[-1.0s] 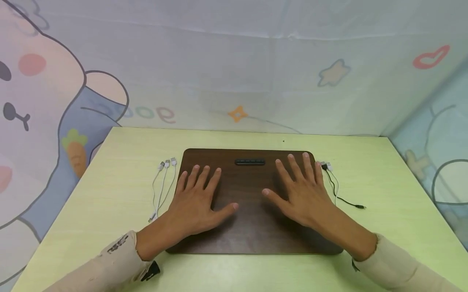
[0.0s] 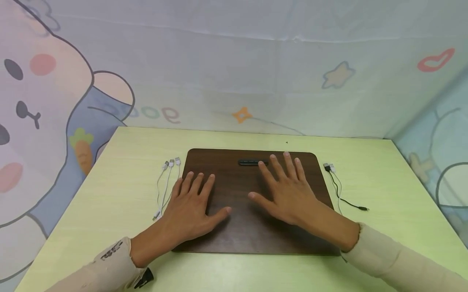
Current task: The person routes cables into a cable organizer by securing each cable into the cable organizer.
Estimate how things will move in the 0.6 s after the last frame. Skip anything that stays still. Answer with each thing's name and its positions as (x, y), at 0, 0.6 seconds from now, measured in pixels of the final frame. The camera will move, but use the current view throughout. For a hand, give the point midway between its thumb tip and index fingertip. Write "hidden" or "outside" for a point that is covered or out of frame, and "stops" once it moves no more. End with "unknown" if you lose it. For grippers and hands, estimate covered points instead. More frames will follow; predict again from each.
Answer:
left hand: (221, 188) (212, 192)

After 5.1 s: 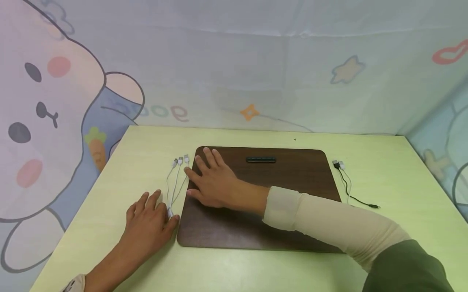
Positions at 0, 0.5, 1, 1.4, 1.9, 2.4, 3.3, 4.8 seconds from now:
short wavy white USB cable: (167, 183) (167, 183) (167, 183) (167, 183) (167, 183) (167, 183) (172, 181) (196, 185)
left hand: (173, 217) (175, 216) (174, 214) (174, 214) (173, 214) (174, 216) (176, 215) (192, 213)

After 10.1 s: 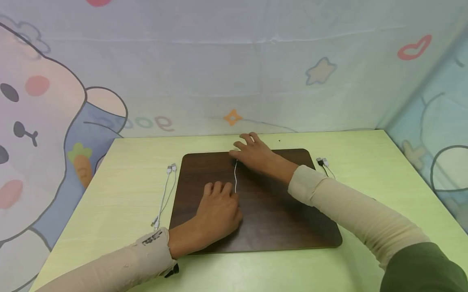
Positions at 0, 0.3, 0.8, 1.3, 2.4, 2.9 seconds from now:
left hand: (232, 206) (234, 205) (234, 205) (226, 208) (206, 219) (194, 219)
right hand: (236, 155) (235, 155) (233, 155) (229, 156) (212, 166) (207, 167)

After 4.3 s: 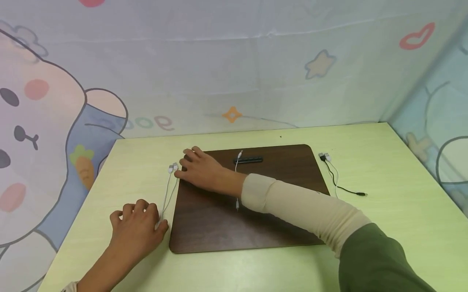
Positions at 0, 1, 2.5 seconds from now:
right hand: (186, 171) (174, 170) (173, 173)

